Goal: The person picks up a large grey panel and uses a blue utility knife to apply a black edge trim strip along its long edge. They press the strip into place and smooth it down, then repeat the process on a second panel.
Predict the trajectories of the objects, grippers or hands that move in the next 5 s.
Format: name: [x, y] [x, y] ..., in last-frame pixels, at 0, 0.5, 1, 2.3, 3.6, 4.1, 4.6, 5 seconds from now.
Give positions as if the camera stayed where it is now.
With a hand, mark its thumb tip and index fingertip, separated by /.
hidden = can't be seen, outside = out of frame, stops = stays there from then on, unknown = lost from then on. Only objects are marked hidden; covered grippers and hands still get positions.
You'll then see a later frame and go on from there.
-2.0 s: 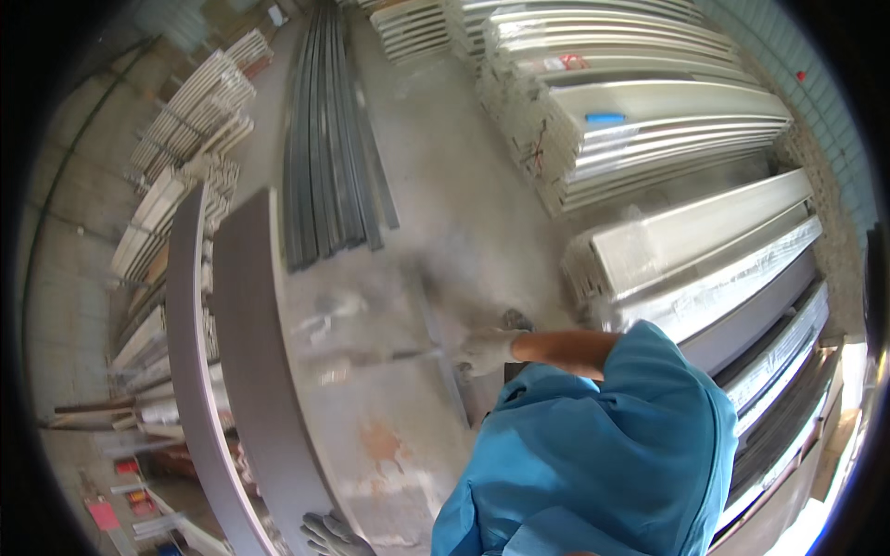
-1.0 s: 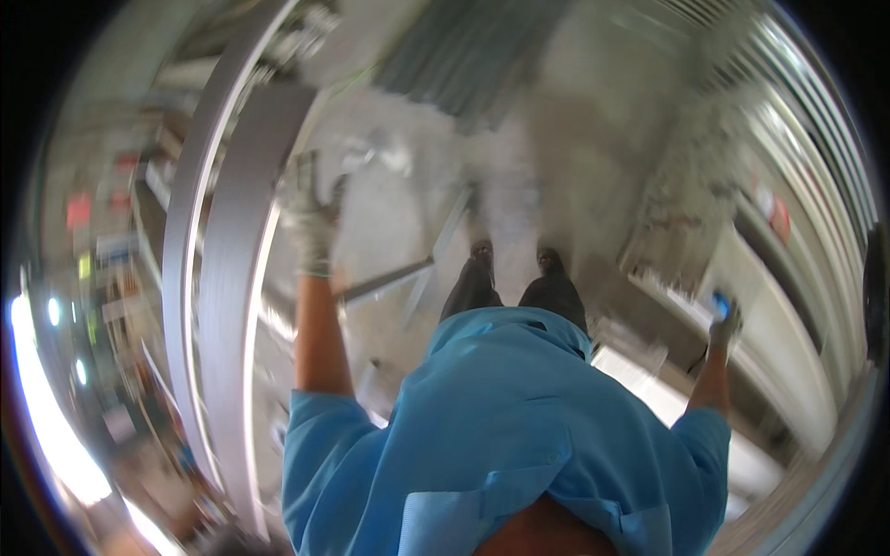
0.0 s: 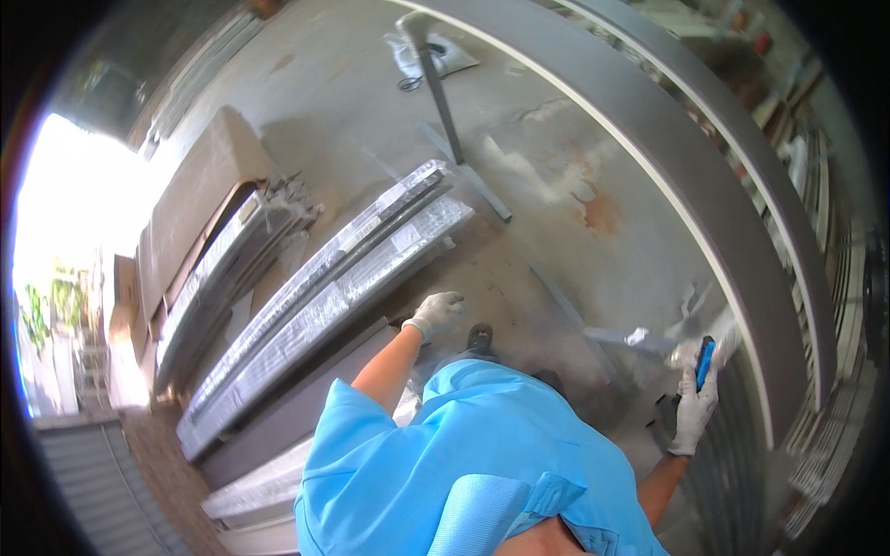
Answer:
blue utility knife: [705, 361] [491, 126] [393, 49] [386, 46] [336, 39] [344, 22] [311, 85] [273, 153]
black edge trim strip: [410, 83] [410, 83] [410, 83] [410, 83] [368, 80] outside outside [531, 17]
left hand: [466, 306]/[458, 297] [433, 340]/[433, 346] [351, 264]/[356, 270] [357, 84]/[359, 91] [336, 28]/[339, 29] outside outside outside
right hand: [692, 367]/[700, 354] [543, 170]/[542, 161] [447, 78]/[456, 74] [407, 66]/[411, 71] [340, 67]/[347, 70] [351, 67]/[360, 71] [323, 121]/[322, 132] [292, 183]/[291, 181]

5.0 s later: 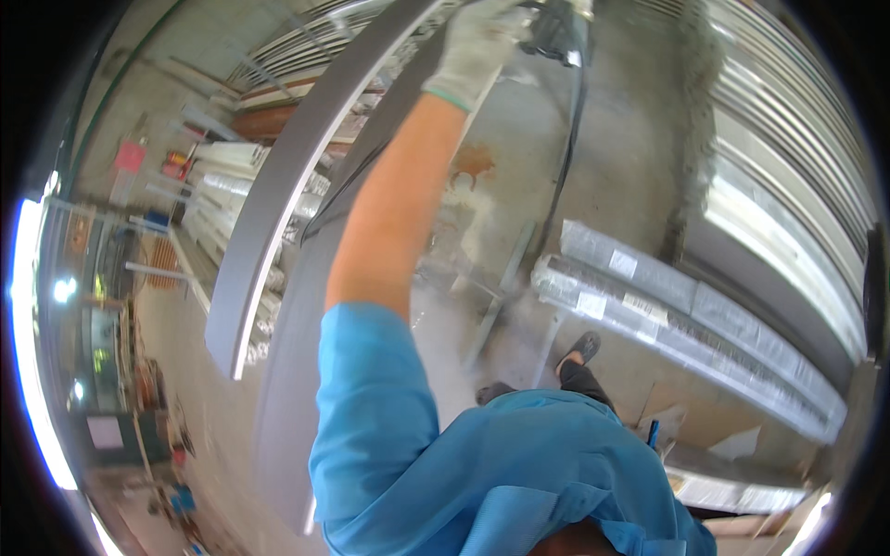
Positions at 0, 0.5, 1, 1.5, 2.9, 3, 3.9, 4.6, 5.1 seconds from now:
blue utility knife: [654, 435] [732, 353] [743, 260] [612, 35] outside outside outside outside outside
black edge trim strip: [341, 190] [539, 106] [460, 171] [506, 164] [445, 142] [447, 142] [499, 178] [420, 122] [486, 81]
left hand: [517, 24]/[524, 16] [559, 56]/[547, 50] [601, 55]/[599, 54] [590, 34]/[581, 34] [497, 331]/[491, 337] [497, 336]/[488, 344] [473, 349]/[438, 342] [447, 331]/[440, 343] [473, 11]/[452, 8]
right hand: [644, 420]/[644, 422] [722, 356]/[719, 364] [734, 263]/[734, 271] [609, 42]/[603, 48] outside/[555, 1] outside/[555, 0] outside outside outside

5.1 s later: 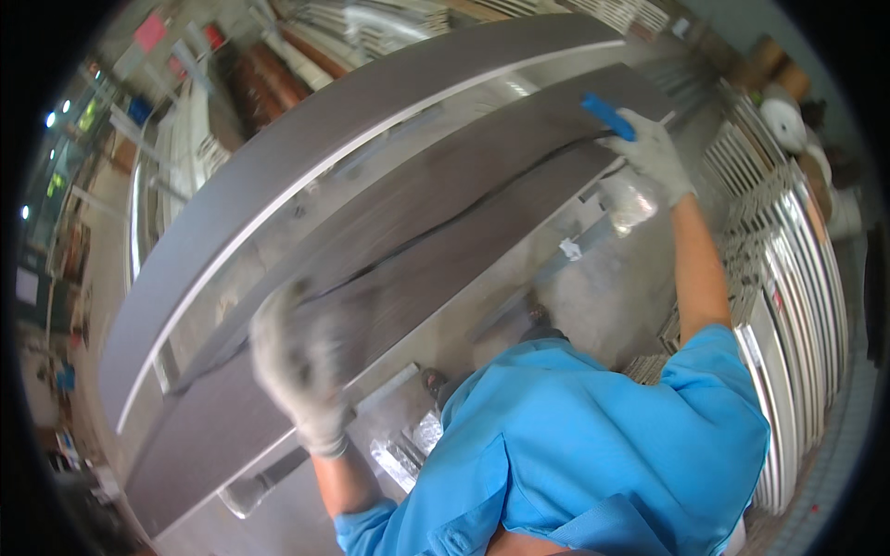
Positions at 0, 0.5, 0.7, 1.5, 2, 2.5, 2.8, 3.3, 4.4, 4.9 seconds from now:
blue utility knife: [609, 118] [668, 142] [679, 138] [650, 64] [628, 62] [621, 71] [617, 72] [620, 67] [607, 56] [618, 69]
black edge trim strip: [438, 227] [583, 150] [491, 203] [603, 93] [564, 99] [583, 83] [586, 82] [595, 81] [593, 83] [568, 102]
left hand: [329, 323]/[299, 292] [587, 157]/[580, 141] [592, 163]/[585, 148] [633, 80]/[633, 74] [596, 81]/[592, 76] [591, 83]/[590, 82] [598, 81]/[592, 82] [631, 87]/[613, 78] [631, 85]/[622, 77] [564, 98]/[557, 98]
right hand: [606, 142]/[615, 128] [670, 161]/[665, 141] [677, 156]/[675, 144] [656, 78]/[649, 70] [634, 74]/[629, 68] [628, 80]/[620, 75] [625, 80]/[616, 75] [630, 80]/[626, 83] [616, 56]/[600, 57] [622, 72]/[610, 66]

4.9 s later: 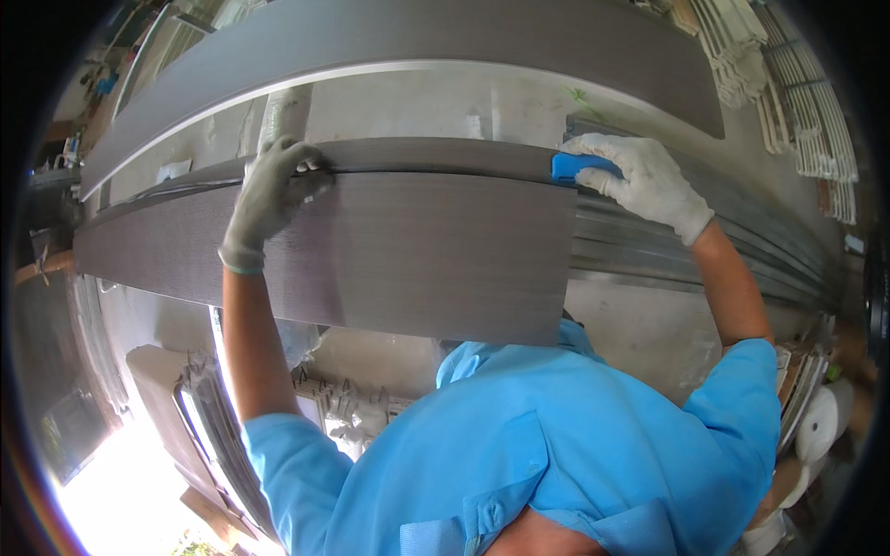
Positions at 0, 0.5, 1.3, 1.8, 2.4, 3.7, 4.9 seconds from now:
blue utility knife: [581, 167] [598, 134] [574, 174] [480, 161] [488, 148] [352, 145] [236, 155]
black edge trim strip: [341, 171] [330, 172] [335, 170] [332, 171] [219, 181] [222, 168] [209, 172]
left hand: [317, 168]/[315, 160] [312, 161]/[314, 157] [315, 164]/[308, 163] [309, 166]/[306, 163] [303, 167]/[295, 164] [198, 168]/[201, 173] [182, 180]/[183, 176]
right hand: [578, 178]/[572, 148] [592, 158]/[585, 123] [579, 185]/[567, 155] [506, 172]/[489, 151] [490, 161]/[483, 135] [348, 158]/[349, 137] [233, 168]/[243, 148]

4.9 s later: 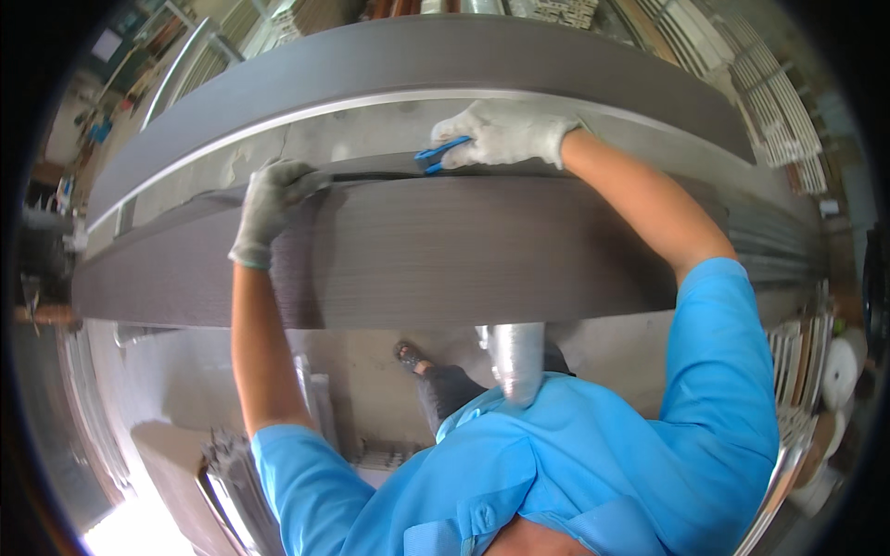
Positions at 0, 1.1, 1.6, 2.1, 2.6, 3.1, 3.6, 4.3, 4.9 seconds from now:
blue utility knife: [441, 154] [430, 164] [309, 156] [546, 162] [457, 169] [360, 175] [241, 195] [442, 166] [411, 171]
black edge trim strip: [362, 177] [304, 198] [282, 204] [363, 194] [333, 213] [299, 207] [302, 211] [311, 198] [313, 210]
left hand: [318, 179]/[313, 177] [205, 206]/[199, 218] [201, 209]/[199, 211] [175, 189]/[176, 187] [190, 217]/[190, 220] [196, 213]/[196, 216] [195, 214]/[194, 215] [151, 195]/[151, 186] [192, 214]/[192, 221]
right hand: [445, 166]/[442, 150] [433, 175]/[435, 160] [306, 167]/[308, 155] [542, 172]/[542, 156] [460, 181]/[452, 160] [360, 184]/[360, 167] [246, 204]/[255, 192] [436, 180]/[441, 158] [416, 180]/[415, 159]

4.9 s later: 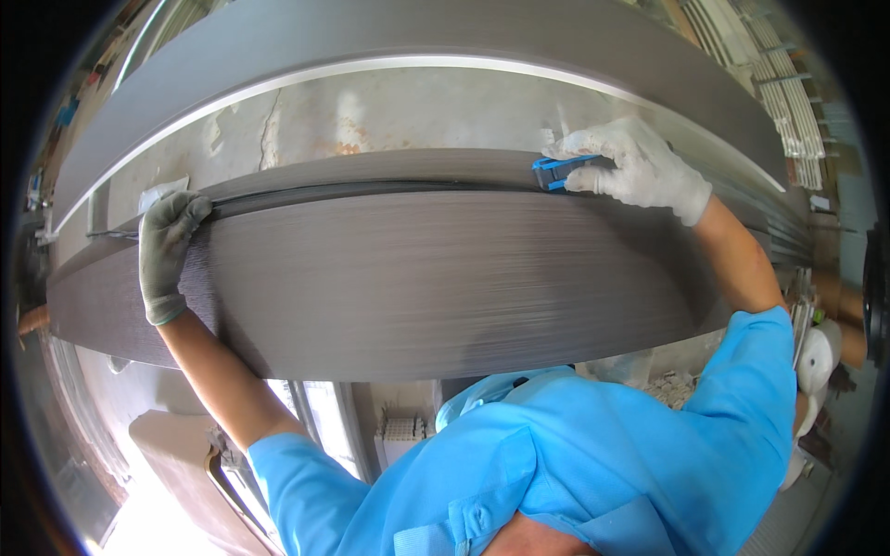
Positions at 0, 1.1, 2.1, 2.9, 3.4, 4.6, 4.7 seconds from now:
blue utility knife: [563, 171] [438, 127] [594, 153] [660, 195] [571, 178] [363, 175] [350, 173]
black edge trim strip: [389, 186] [373, 191] [406, 171] [441, 215] [401, 205] stops
left hand: [206, 199]/[204, 209] [235, 203]/[233, 192] [215, 184]/[214, 185] [204, 216]/[192, 228] [213, 216]/[205, 217] [221, 209]/[214, 210] [220, 208]/[214, 209]
right hand: [575, 186]/[566, 155] [434, 150]/[423, 124] [592, 164]/[582, 136] [660, 206]/[653, 184] [578, 190]/[568, 165] [378, 187]/[370, 170] [377, 186]/[369, 169]

